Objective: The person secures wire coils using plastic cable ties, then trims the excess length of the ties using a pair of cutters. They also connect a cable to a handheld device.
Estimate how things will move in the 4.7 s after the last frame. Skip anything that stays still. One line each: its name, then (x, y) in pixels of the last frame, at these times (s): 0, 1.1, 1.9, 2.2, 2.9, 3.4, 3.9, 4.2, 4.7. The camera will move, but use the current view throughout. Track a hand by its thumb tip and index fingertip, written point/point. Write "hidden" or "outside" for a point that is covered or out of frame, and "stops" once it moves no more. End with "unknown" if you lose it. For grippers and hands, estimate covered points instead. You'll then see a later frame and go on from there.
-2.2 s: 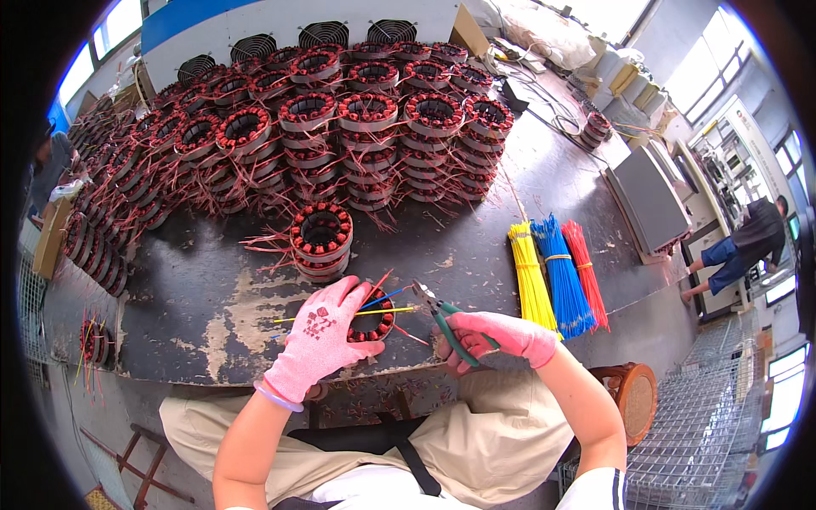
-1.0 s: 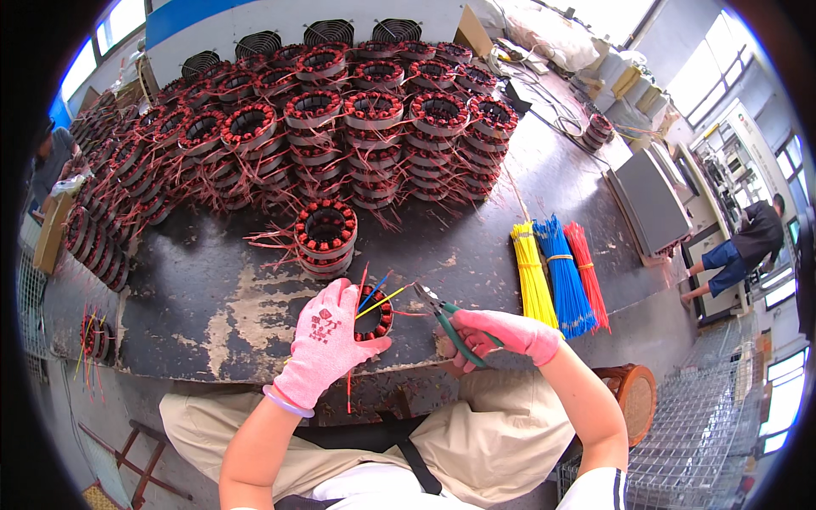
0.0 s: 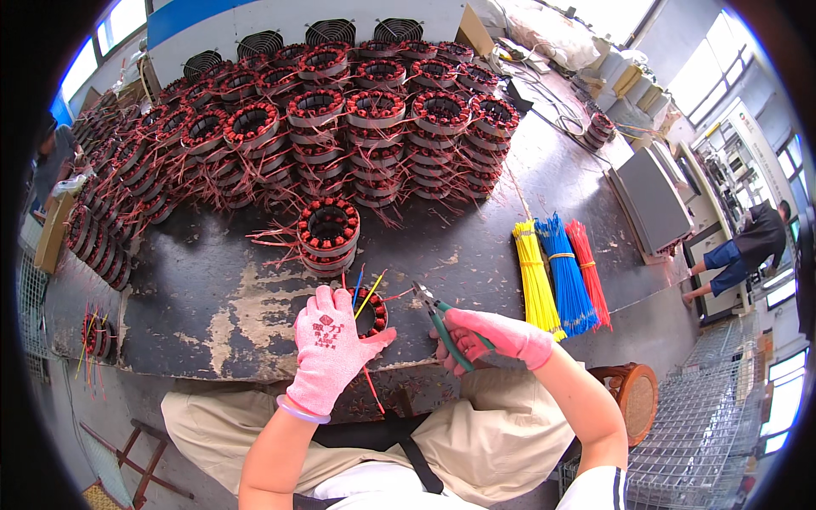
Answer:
stator coil with red, blue and yellow leads: (361, 315) (244, 336) (153, 368) (57, 348) (74, 336) (76, 336) (84, 330) stops
green-handled cutters: (440, 316) (492, 244) (216, 255) (204, 259) stops
red-wound stator coil: (329, 227) (329, 227) (329, 227) (329, 227) (329, 227) (329, 227) (329, 227) (329, 227) (326, 281)
left hand: (388, 336)/(340, 298) (271, 355)/(232, 320) (189, 380)/(150, 339) (92, 348)/(67, 322) (101, 335)/(84, 313) (98, 329)/(84, 312) (100, 324)/(88, 309) (85, 321)/(69, 309) (286, 385)/(278, 364)
right hand: (448, 311)/(436, 337) (487, 249)/(475, 237) (225, 269)/(230, 231) (223, 331)/(210, 295) (269, 375)/(254, 348) (271, 379)/(256, 356) (368, 285)/(361, 257) (362, 270)/(351, 223) (339, 324)/(333, 300)

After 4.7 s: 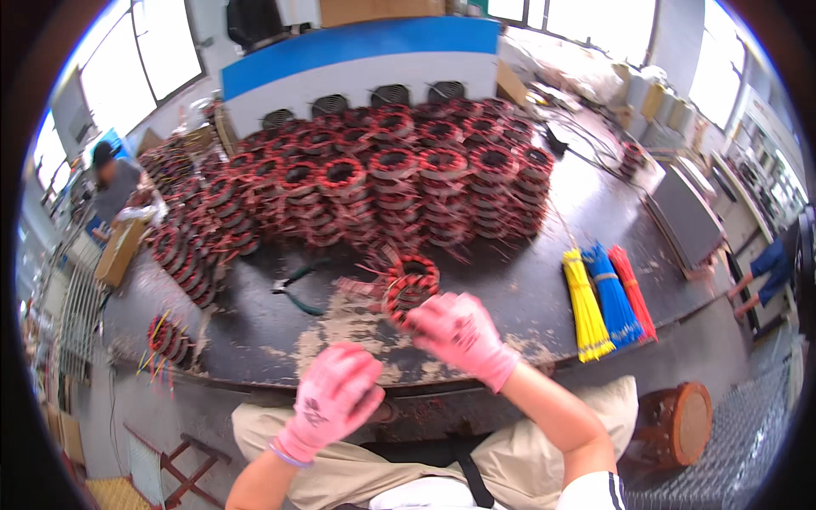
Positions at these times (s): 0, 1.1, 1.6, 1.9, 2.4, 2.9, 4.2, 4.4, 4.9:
red-wound stator coil: (411, 301) (425, 364) stops
short stack of stator coils: (416, 274) (416, 274) (416, 277) (411, 282) (333, 289) stops
yellow wire tie: hidden hidden hidden hidden hidden (617, 330) (381, 360) (382, 362) (375, 364)
left hand: (372, 385)/(371, 360) (441, 394)/(448, 367) (413, 315)/(417, 287) (409, 312)/(410, 287) (346, 315)/(338, 289) (424, 377)/(429, 358) (405, 355)/(416, 331) (409, 356)/(417, 333) (423, 363)/(426, 351)
right hand: (419, 339)/(415, 318) (598, 345)/(606, 345) (613, 339)/(619, 340) (606, 340)/(612, 340) (609, 339)/(613, 339) (630, 366)/(631, 360) (436, 347)/(436, 348) (429, 347)/(426, 348) (451, 361)/(446, 353)

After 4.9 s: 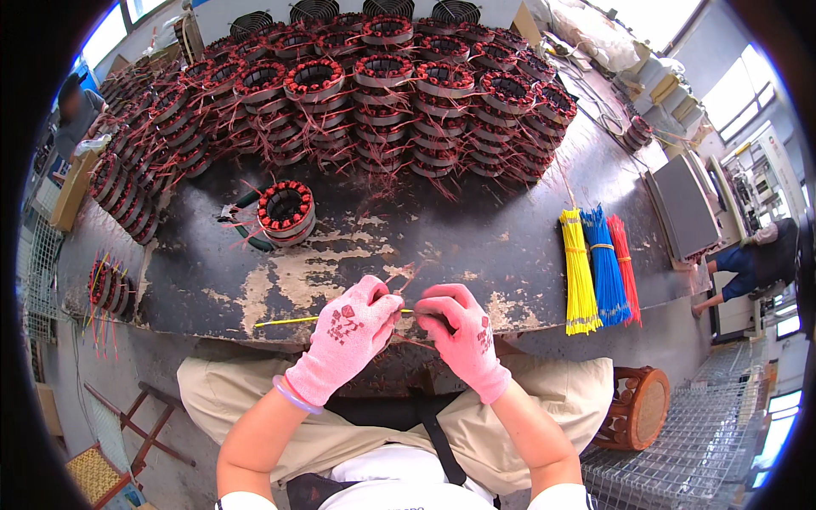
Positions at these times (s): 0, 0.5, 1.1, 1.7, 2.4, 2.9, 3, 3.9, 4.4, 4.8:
right hand: (424, 319)/(420, 308) (419, 306)/(416, 298) (417, 321)/(413, 326) (419, 311)/(426, 313) (421, 317)/(420, 317) (423, 318)/(421, 324) (425, 320)/(420, 335) (432, 327)/(428, 301) (425, 325)/(419, 337) (429, 330)/(427, 314)

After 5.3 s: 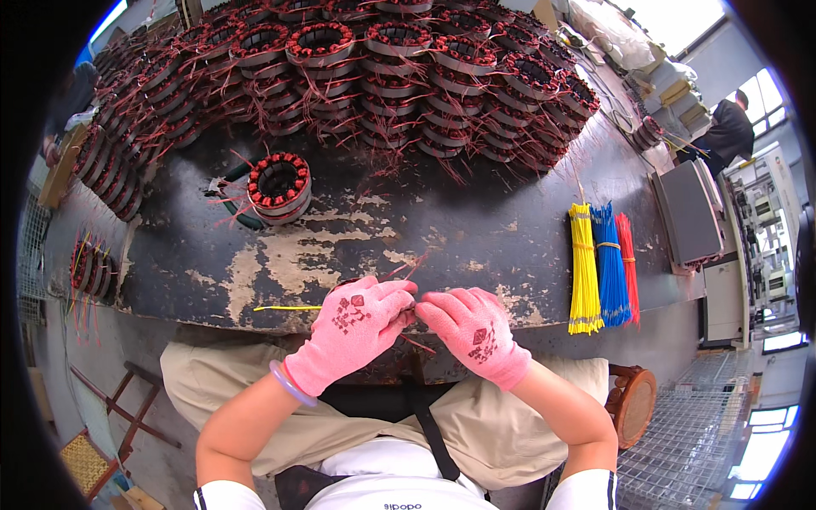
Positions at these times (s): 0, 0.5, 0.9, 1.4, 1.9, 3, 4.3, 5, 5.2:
yellow wire tie: (333, 307) (342, 305) (366, 321) (366, 321) hidden hidden hidden hidden hidden
dark gray power bank: hidden hidden (576, 84) (576, 84) (576, 84) (576, 84) (611, 171) (628, 207) (636, 213)
white charging cable: hidden hidden hidden hidden hidden (601, 66) (612, 106) (620, 126) (622, 128)
left hand: (404, 317)/(407, 304) (369, 298)/(381, 281) (367, 288)/(367, 267) (365, 254)/(360, 234) (363, 298)/(362, 271) (580, 294)/(572, 279) (647, 133)/(626, 137) (644, 139)/(644, 172) (643, 140)/(650, 179)
right hand: (431, 324)/(421, 305) (432, 322)/(413, 309) (430, 317)/(427, 288) (508, 290)/(510, 261) (600, 191)/(588, 180) (575, 101)/(589, 112) (655, 150)/(643, 142) (658, 131)/(654, 142) (660, 131)/(659, 143)

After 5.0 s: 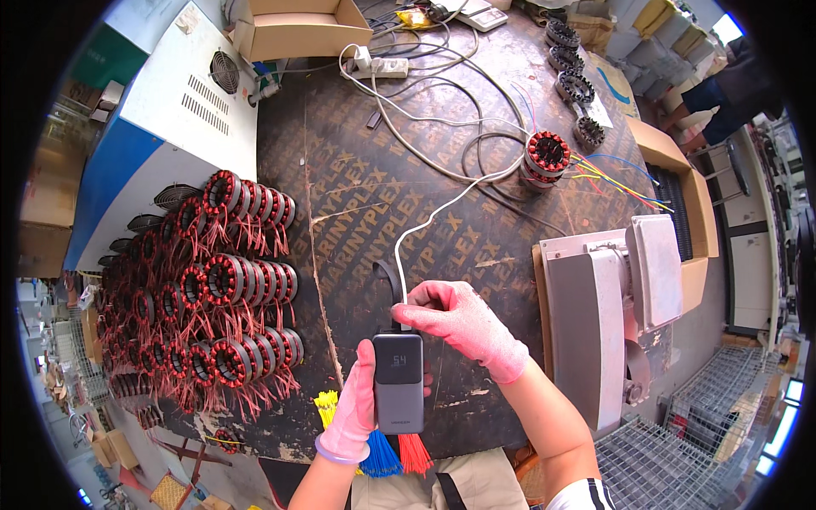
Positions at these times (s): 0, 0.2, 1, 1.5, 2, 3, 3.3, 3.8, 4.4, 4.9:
dark gray power bank: (399, 382) (406, 392) (406, 424) (404, 425) (410, 419) (417, 414) (405, 418) (398, 411) (406, 403) (416, 404)
white charging cable: (440, 210) (440, 215) (430, 205) (441, 213) (450, 213) (433, 220) (420, 217) (411, 219) stops
left hand: (356, 342)/(412, 347) (349, 350)/(422, 357) (362, 381)/(427, 378) (363, 389)/(429, 393) (376, 394)/(425, 394) (394, 396)/(427, 383) (352, 365)/(439, 372) (354, 359)/(434, 362) (354, 357)/(430, 361) (357, 354)/(439, 359)
right hand: (396, 312)/(407, 317) (395, 314)/(406, 326) (436, 300)/(426, 301) (429, 346)/(417, 328) (435, 364)/(421, 346) (441, 370)/(440, 367) (462, 338)/(444, 328) (447, 355)/(432, 347) (448, 358)/(434, 350) (453, 361)/(438, 353)

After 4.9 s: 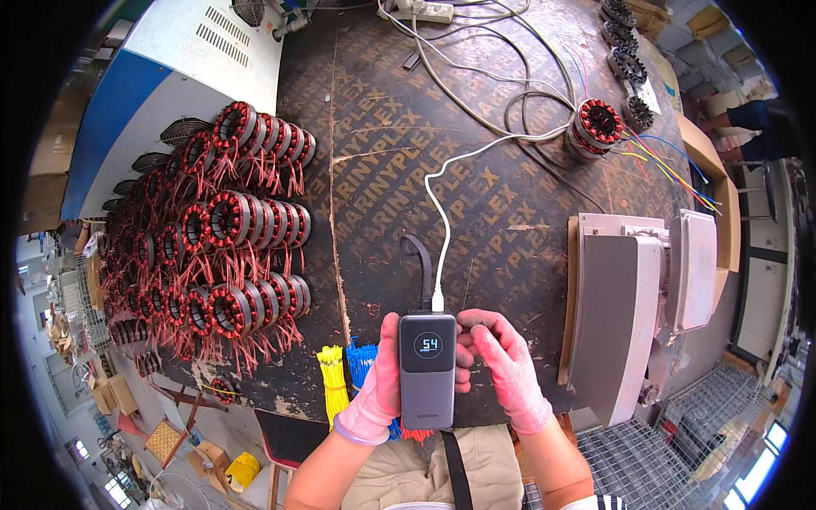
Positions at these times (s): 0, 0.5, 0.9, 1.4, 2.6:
left hand: (371, 311)/(460, 326) (364, 316)/(450, 319) (362, 317)/(446, 315) (367, 313)/(451, 314) (378, 311)/(458, 314)
right hand: (477, 331)/(460, 319) (469, 364)/(456, 340) (470, 362)/(456, 342) (480, 359)/(466, 338) (483, 354)/(471, 334)

